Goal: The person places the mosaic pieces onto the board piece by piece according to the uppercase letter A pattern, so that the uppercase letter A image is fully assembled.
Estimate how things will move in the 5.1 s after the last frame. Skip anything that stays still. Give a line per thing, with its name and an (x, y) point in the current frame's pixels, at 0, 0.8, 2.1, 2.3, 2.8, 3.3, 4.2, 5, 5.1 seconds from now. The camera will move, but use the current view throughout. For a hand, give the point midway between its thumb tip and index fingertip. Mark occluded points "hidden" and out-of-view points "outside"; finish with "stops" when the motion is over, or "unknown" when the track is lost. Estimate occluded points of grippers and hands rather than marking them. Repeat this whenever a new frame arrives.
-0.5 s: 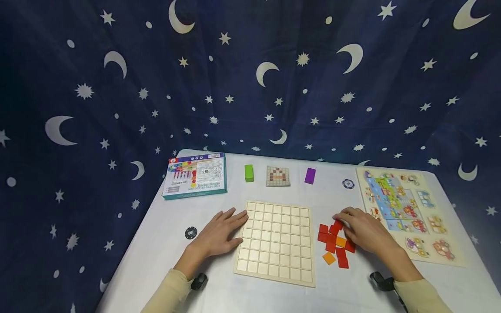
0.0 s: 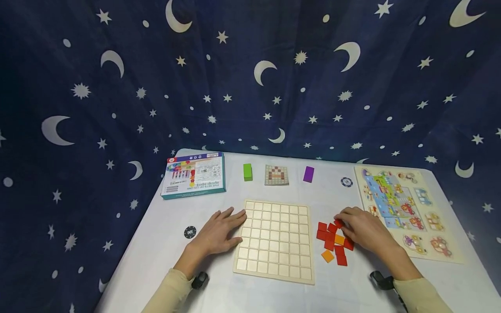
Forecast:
red square mosaic tile: (338, 223) (331, 217) (275, 207) stops
red square mosaic tile: (323, 227) (323, 227) hidden hidden hidden hidden (324, 224) (307, 215) (301, 214)
right hand: (342, 226) (335, 219) (278, 208) (278, 209) (286, 209) (317, 218) (326, 227) (307, 217) (302, 216)

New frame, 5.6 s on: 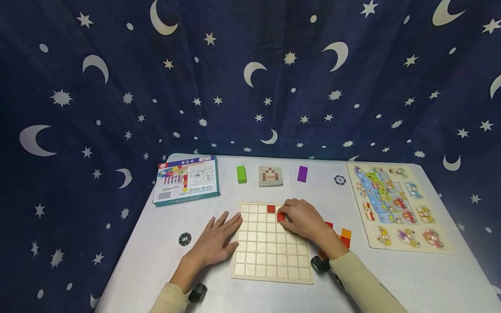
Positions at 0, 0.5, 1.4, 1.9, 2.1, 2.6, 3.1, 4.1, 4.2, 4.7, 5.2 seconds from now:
red square mosaic tile: (330, 225) (329, 225) (329, 225) (331, 224) (330, 224) (330, 224) (322, 220) (292, 226) stops
right hand: (281, 220) (287, 218) (330, 228) (334, 227) (334, 227) (334, 228) (325, 222) (294, 228) (294, 229) (301, 229) (323, 234)

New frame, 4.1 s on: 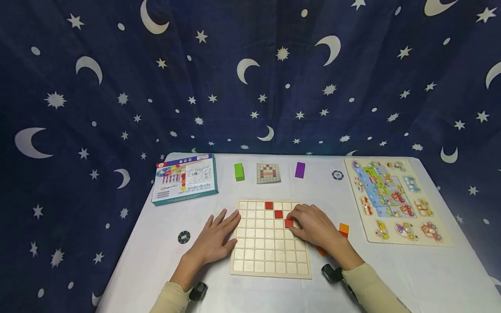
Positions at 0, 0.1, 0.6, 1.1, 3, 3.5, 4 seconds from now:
red square mosaic tile: (315, 231) (315, 231) (315, 231) (315, 231) (304, 226) (288, 231) (289, 232)
right hand: (291, 225) (291, 225) (299, 225) (320, 230) (306, 229) (289, 233) (290, 234)

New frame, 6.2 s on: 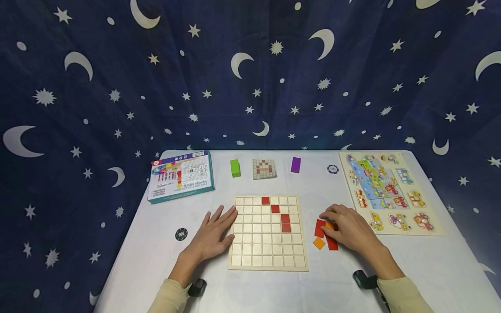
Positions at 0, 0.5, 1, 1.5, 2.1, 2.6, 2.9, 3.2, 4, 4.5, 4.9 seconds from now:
red square mosaic tile: (320, 223) (320, 219) (321, 217) (320, 216) (301, 222) (285, 233) (287, 236) stops
right hand: (324, 224) (326, 221) (326, 219) (324, 219) (304, 225) (288, 235) (290, 238) (290, 238) (297, 235) (320, 230) (320, 230)

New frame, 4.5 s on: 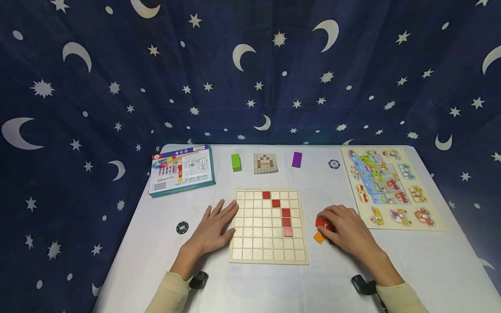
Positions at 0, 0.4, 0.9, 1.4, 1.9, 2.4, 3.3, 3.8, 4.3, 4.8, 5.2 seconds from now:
red square mosaic tile: (320, 223) (321, 222) (319, 221) (295, 209) (264, 203) (257, 203) stops
right hand: (320, 225) (321, 225) (320, 223) (296, 211) (264, 204) (257, 204) (257, 204) (260, 203) (285, 205) (322, 216) (336, 223)

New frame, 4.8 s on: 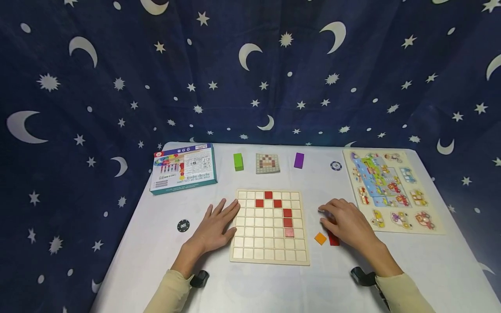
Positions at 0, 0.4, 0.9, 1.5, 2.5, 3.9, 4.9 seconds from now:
red square mosaic tile: (341, 225) (341, 225) (342, 228) (342, 226) (339, 225) (251, 210) (250, 212)
right hand: (324, 217) (338, 224) (347, 232) (345, 230) (343, 228) (252, 212) (262, 213)

